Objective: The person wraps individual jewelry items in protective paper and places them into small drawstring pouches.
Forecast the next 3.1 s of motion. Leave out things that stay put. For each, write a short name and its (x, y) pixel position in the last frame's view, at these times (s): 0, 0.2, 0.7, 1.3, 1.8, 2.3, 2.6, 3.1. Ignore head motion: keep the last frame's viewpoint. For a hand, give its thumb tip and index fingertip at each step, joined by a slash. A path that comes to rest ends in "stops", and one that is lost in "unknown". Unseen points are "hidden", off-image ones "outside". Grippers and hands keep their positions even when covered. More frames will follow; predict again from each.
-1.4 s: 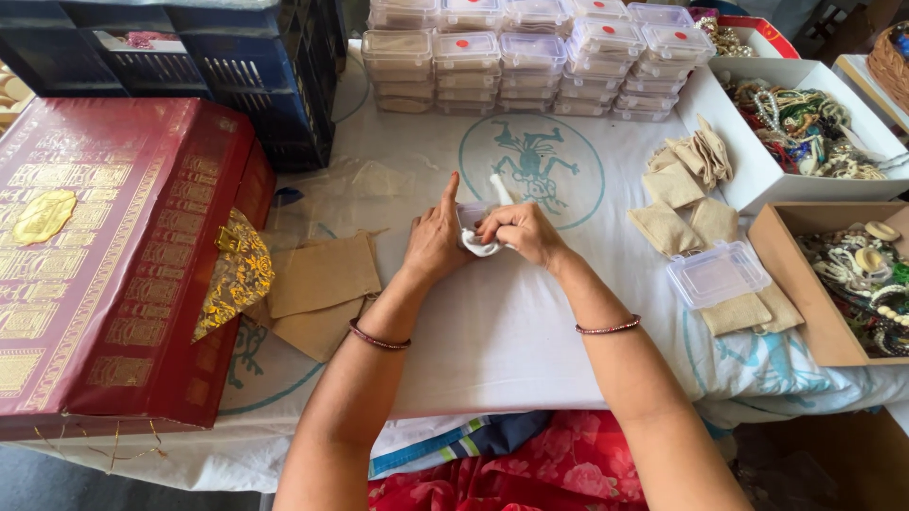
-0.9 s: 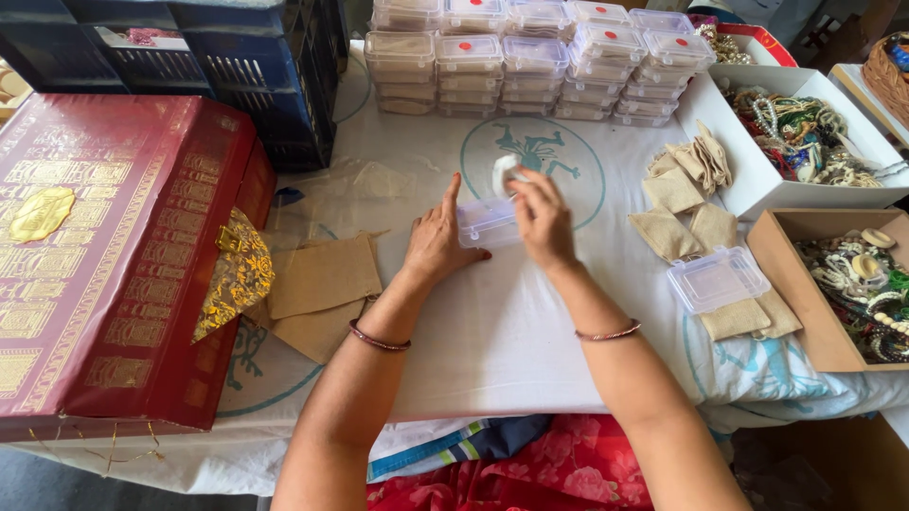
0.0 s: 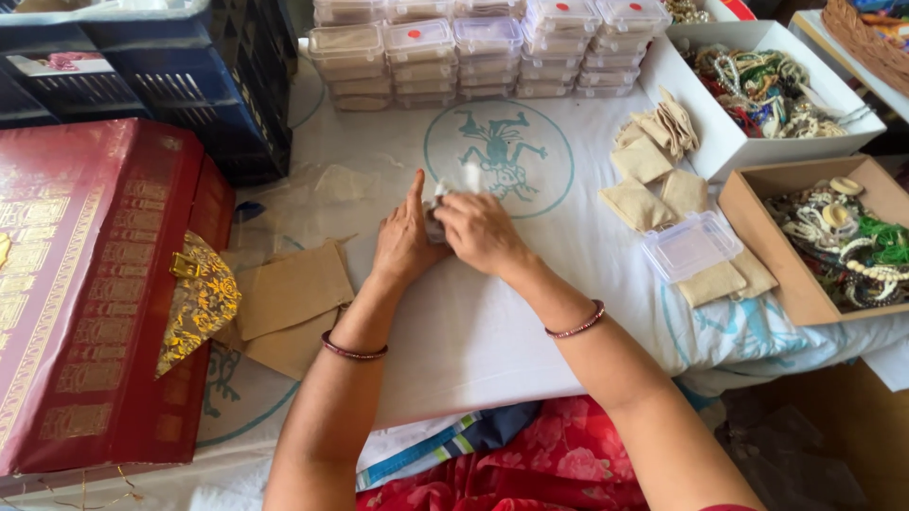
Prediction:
white wiping cloth: (449, 199) (467, 192) (465, 195) (462, 199) (445, 203) (447, 210) (478, 229) (449, 190)
right hand: (446, 220)/(440, 214) (474, 201)/(472, 201) (466, 220)/(469, 223) (471, 202)/(470, 197) (450, 222)/(443, 219) (460, 228)/(446, 227) (482, 216)/(474, 228) (441, 224)/(440, 220)

